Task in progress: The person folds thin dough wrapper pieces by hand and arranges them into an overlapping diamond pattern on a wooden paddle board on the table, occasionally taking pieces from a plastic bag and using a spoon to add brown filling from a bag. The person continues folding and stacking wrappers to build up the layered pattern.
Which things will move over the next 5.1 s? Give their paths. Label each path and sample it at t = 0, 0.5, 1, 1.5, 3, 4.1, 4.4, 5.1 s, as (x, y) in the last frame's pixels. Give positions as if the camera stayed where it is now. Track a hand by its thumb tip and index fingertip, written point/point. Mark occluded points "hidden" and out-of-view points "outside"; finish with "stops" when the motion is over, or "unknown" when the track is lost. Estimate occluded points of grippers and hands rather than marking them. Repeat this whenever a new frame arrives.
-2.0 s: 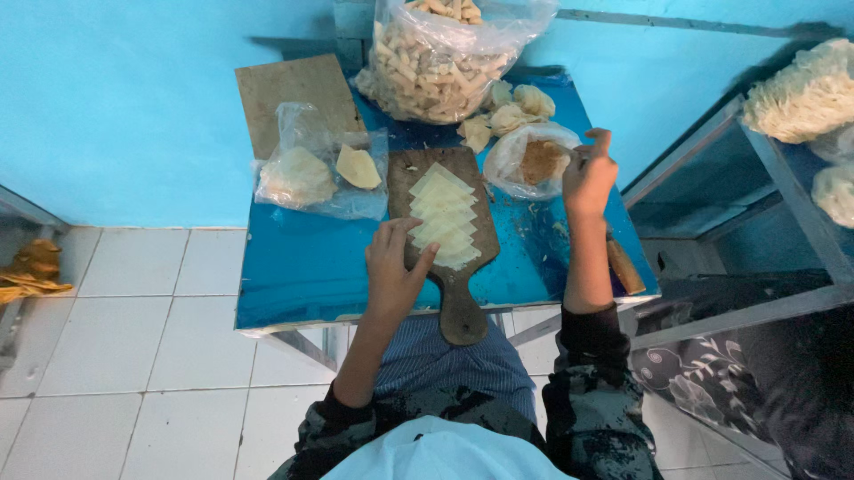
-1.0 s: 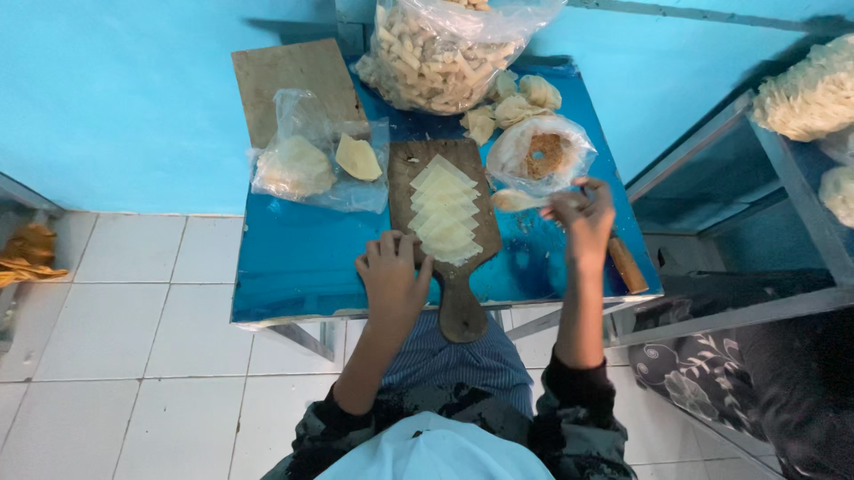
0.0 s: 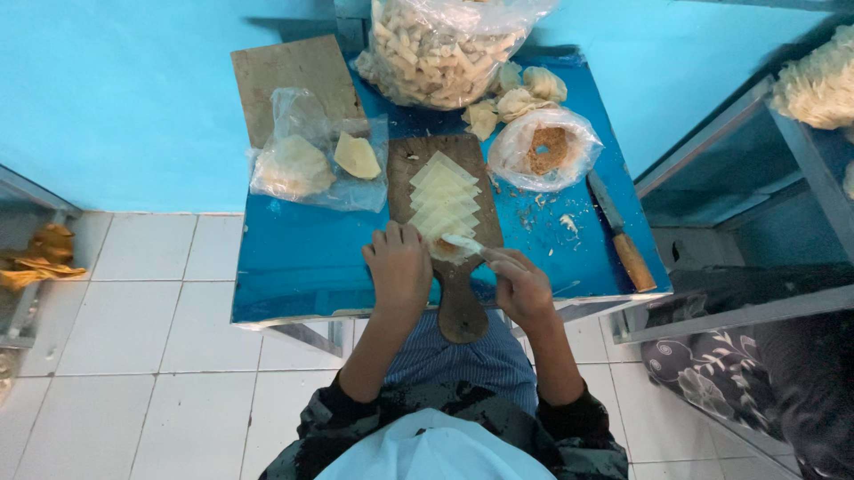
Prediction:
small translucent plastic spoon: (472, 245) (560, 154) (548, 159) stops
thin pale yellow dough wrapper: (450, 247) (450, 247) (452, 245) (450, 243) (446, 235) (448, 234) (447, 231) (445, 224)
left hand: (421, 244)/(411, 237) (429, 248)/(413, 235) (434, 246)/(429, 242) (442, 247)/(439, 241) (440, 246)/(442, 242) (438, 245)/(440, 241) (435, 240)/(439, 237) (435, 239)/(436, 230)
right hand: (497, 263)/(498, 261) (574, 169)/(586, 145) (473, 249)/(480, 219) (464, 247)/(488, 210) (458, 245)/(464, 218) (459, 240)/(454, 210) (457, 235)/(455, 201) (453, 236)/(448, 207)

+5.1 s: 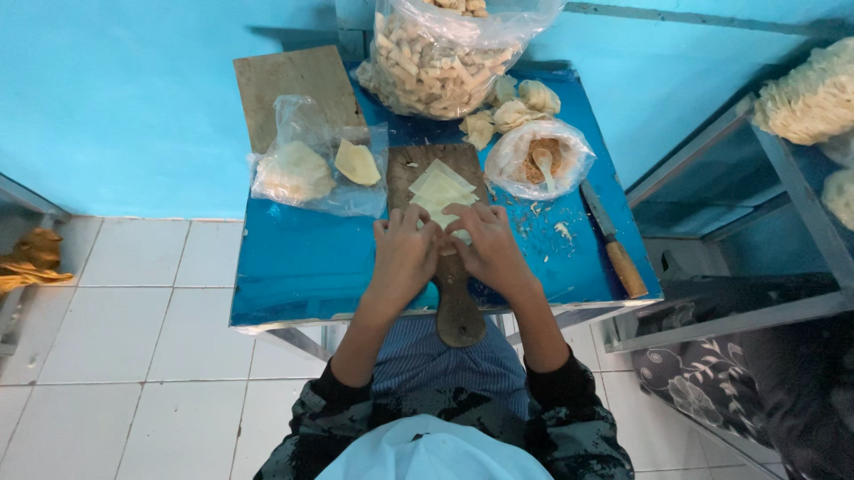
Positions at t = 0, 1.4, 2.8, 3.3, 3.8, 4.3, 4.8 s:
small translucent plastic spoon: (546, 168) (546, 168) (544, 167) (570, 150) (560, 162) (565, 161) (486, 223)
left hand: (435, 244)/(436, 235) (447, 237)/(434, 199) (433, 227)/(419, 205) (433, 229)/(421, 207) (433, 229)/(421, 207) (427, 227)/(415, 215) (424, 246)/(417, 234)
right hand: (453, 241)/(449, 212) (458, 228)/(475, 190) (547, 184)/(563, 164) (578, 157)/(587, 145) (587, 159)/(598, 149) (602, 162)/(619, 158) (522, 217)/(536, 209)

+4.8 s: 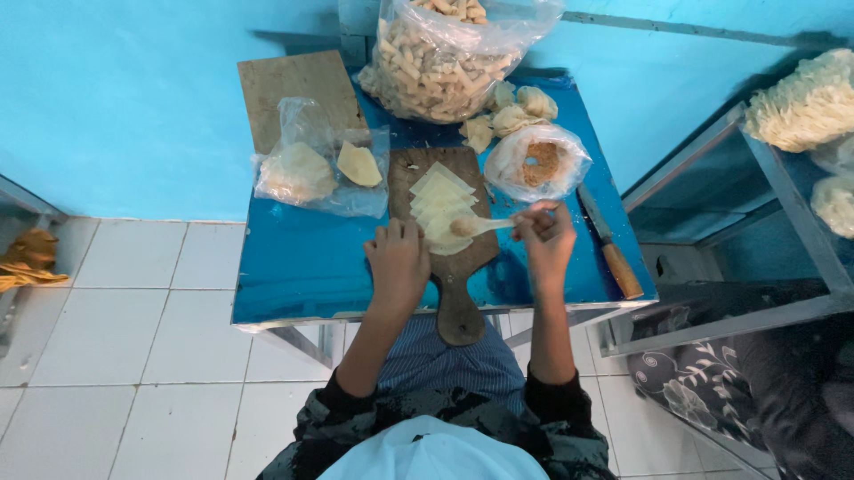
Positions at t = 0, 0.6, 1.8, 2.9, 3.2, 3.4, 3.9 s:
small translucent plastic spoon: (486, 224) (457, 235) (561, 176) stops
left hand: (425, 247)/(419, 234) (429, 231)/(421, 217) (438, 241)/(438, 238) (438, 246)/(438, 238) (439, 251)/(437, 240) (439, 251)/(438, 241) (435, 230)/(438, 230)
right hand: (521, 218)/(534, 211) (494, 250)/(494, 252) (466, 247)/(479, 215) (449, 254)/(453, 220) (452, 249)/(451, 219) (453, 242)/(460, 210) (454, 233)/(455, 201)

